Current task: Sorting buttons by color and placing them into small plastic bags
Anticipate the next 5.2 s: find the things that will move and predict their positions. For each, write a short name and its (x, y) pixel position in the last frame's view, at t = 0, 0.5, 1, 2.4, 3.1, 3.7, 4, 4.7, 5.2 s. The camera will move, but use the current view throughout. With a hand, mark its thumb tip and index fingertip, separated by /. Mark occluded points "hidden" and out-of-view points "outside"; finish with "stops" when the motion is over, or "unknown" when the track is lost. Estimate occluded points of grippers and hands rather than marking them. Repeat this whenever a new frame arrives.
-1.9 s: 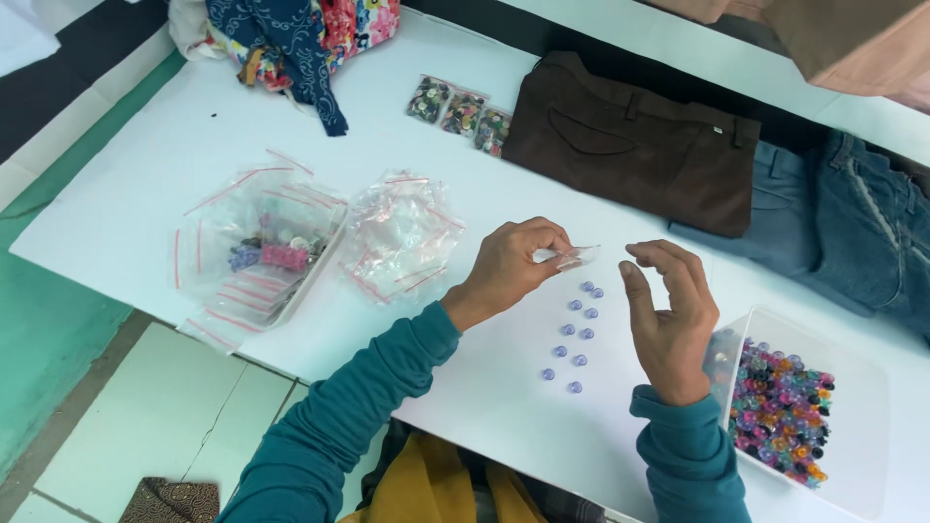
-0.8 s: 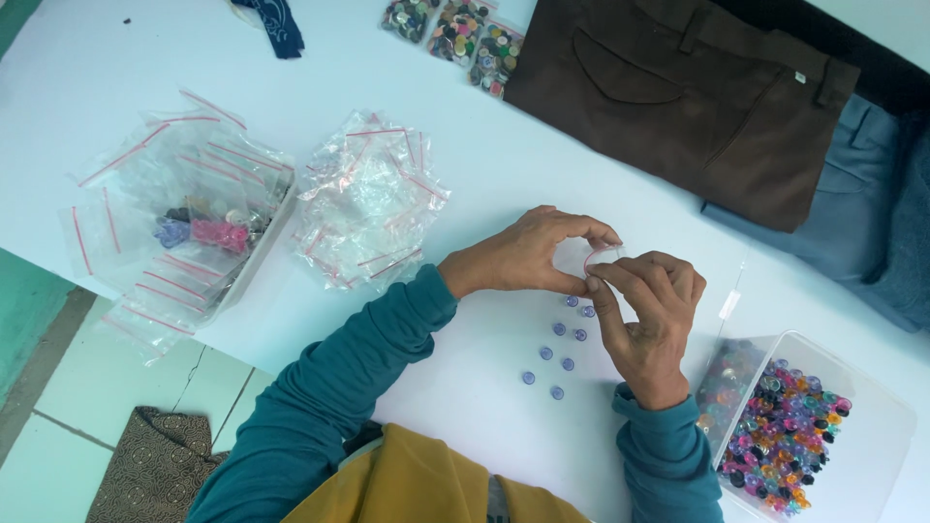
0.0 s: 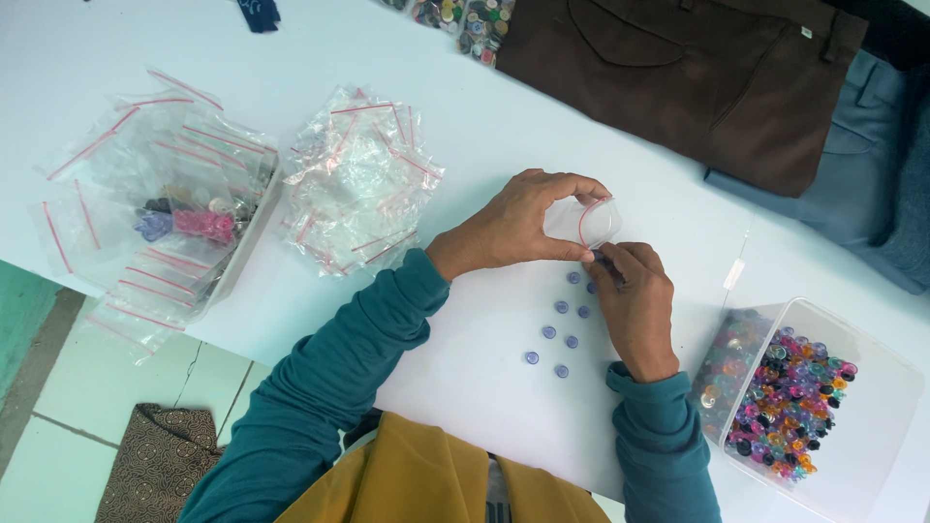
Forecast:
small clear zip bag with red seal: (584, 221) (588, 233) (592, 243) (586, 229) (592, 245) (587, 231) (584, 223) (594, 252) (593, 255)
purple button: (600, 259) (637, 251) (638, 266) hidden hidden hidden hidden hidden hidden
purple button: (591, 286) (591, 286) (591, 286) (624, 255) (632, 267) hidden hidden hidden hidden
purple button: (561, 307) (561, 307) (561, 307) (561, 307) (561, 307) (561, 307) (561, 307) (627, 275) (622, 272)
purple button: (583, 311) (583, 311) (583, 311) (583, 311) (583, 311) (583, 311) (581, 309) (635, 277) (632, 277)
left hand: (592, 263)/(607, 193) (593, 274)/(610, 207) (597, 283)/(615, 218) (589, 269)/(604, 201) (593, 287)/(611, 223) (587, 272)/(605, 209) (588, 266)/(604, 197) (594, 291)/(616, 233) (593, 292)/(615, 236)
right hand: (591, 263)/(603, 248) (632, 257)/(647, 236) (626, 261)/(640, 239) (616, 260)/(629, 244) (617, 263)/(633, 242) (633, 268)/(635, 258) (575, 321)/(572, 293) (625, 281)/(635, 270) (621, 280)/(630, 261)

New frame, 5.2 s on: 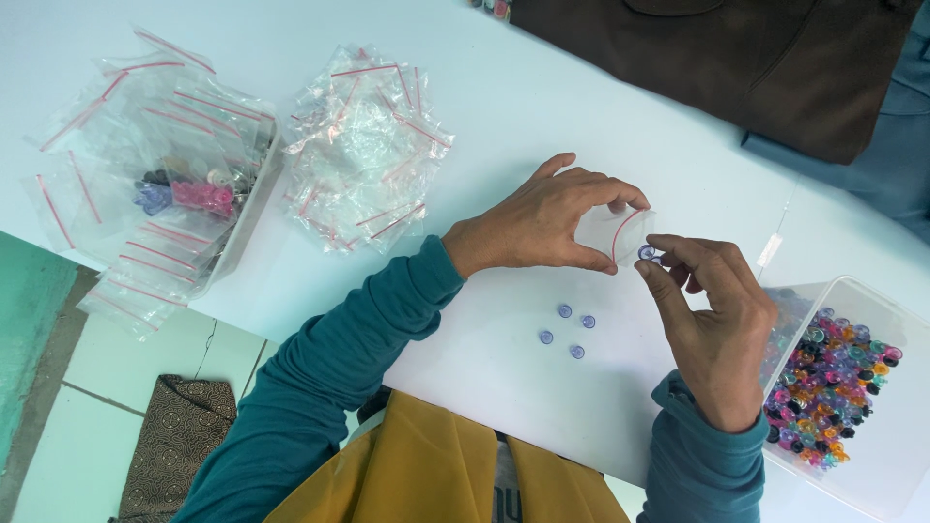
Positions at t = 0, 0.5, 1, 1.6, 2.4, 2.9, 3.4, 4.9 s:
small clear zip bag with red seal: (615, 234) (617, 236) (612, 224) (613, 228) (629, 285) (629, 284) (612, 235) (624, 264)
purple button: (589, 321) (589, 321) (589, 321) (561, 321) (646, 309) hidden hidden hidden
purple button: (577, 352) (577, 352) (577, 352) (577, 352) (577, 352) (577, 352) (577, 352) (654, 275)
left hand: (613, 275)/(640, 213) (615, 281)/(641, 218) (606, 268)/(632, 203) (614, 273)/(638, 204) (620, 322)/(655, 268) (618, 323)/(654, 267) (610, 277)/(635, 211) (615, 304)/(649, 249)
right hand: (645, 262)/(656, 241) (651, 255)/(669, 229) (629, 298)/(642, 272) (550, 317)/(550, 300) (650, 323)/(663, 300) (664, 308)/(681, 287) (579, 368)/(586, 334) (656, 286)/(675, 264)

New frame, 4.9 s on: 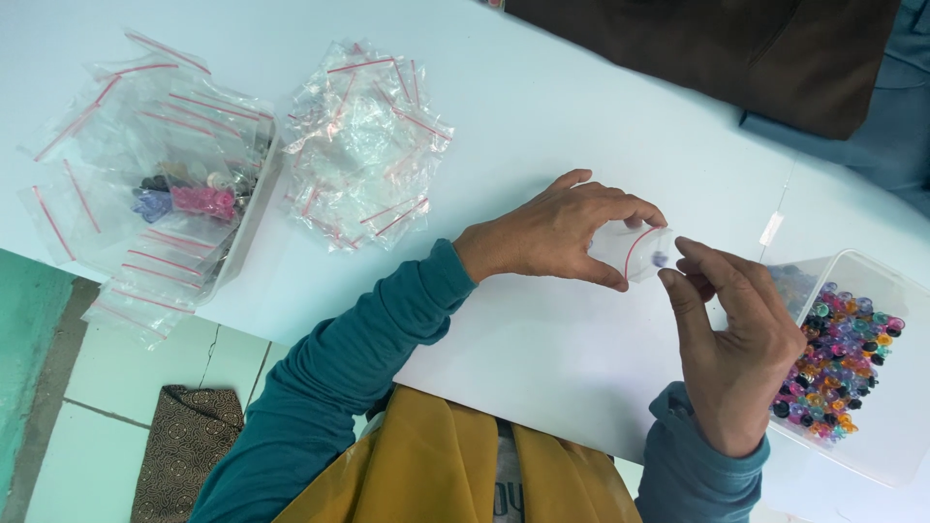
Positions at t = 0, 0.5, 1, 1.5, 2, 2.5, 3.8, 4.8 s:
small clear zip bag with red seal: (632, 248) (608, 190) (653, 194) (672, 200) (667, 202) (679, 195) (668, 198) (672, 199)
left hand: (625, 289)/(657, 232) (580, 197)/(628, 169) (633, 235)/(655, 173) (621, 246)/(652, 177) (639, 206)/(637, 202) (647, 207)/(646, 212) (652, 220)/(637, 228) (650, 221)/(639, 229)
right hand: (667, 268)/(686, 245) (645, 225)/(670, 191) (647, 222)/(645, 220) (654, 220)/(651, 230) (669, 217)/(654, 229) (656, 224)/(652, 229) (663, 225)/(654, 239) (662, 223)/(654, 237)

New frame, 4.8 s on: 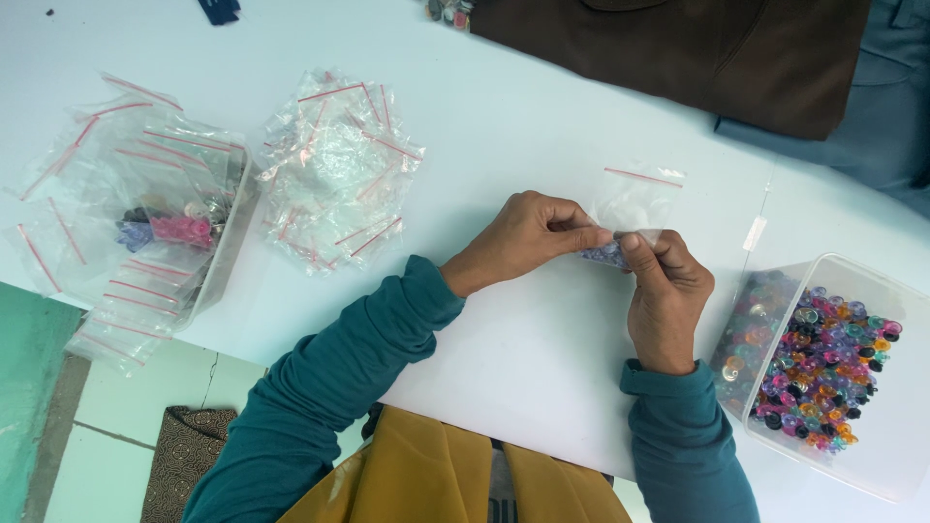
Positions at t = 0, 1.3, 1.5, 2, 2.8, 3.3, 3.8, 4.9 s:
small clear zip bag with red seal: (632, 212) (630, 229) (634, 233) (637, 241) (632, 238) (623, 237) (605, 242) (477, 247)
left hand: (608, 235)/(601, 242) (606, 250)/(600, 253) (608, 256)/(600, 258) (609, 263)/(590, 264) (611, 242)/(609, 240) (614, 250)/(611, 244) (614, 246)/(616, 239) (299, 261)/(297, 220)
right hand: (626, 235)/(620, 249) (640, 234)/(639, 242) (626, 239)/(631, 251) (614, 242)/(620, 248) (605, 242)/(611, 245) (651, 243)/(655, 234) (646, 248)/(647, 243) (513, 241)/(516, 242)

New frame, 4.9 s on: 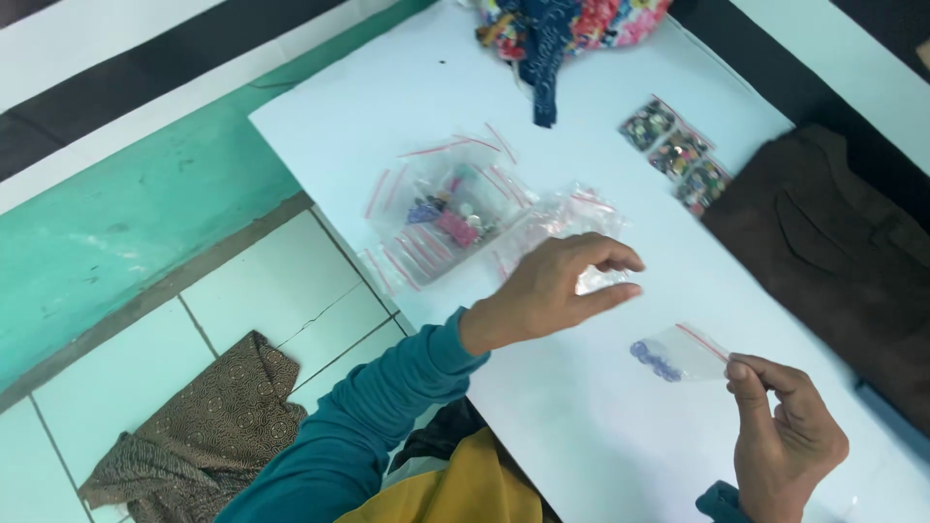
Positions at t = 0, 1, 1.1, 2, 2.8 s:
small clear zip bag with red seal: (679, 353) (433, 194) (433, 194) hidden hidden
left hand: (634, 294)/(637, 270) (424, 267)/(422, 257) (425, 269)/(422, 258) outside outside
right hand: (737, 363)/(738, 365) (474, 183)/(484, 156) (516, 195)/(523, 166) outside outside

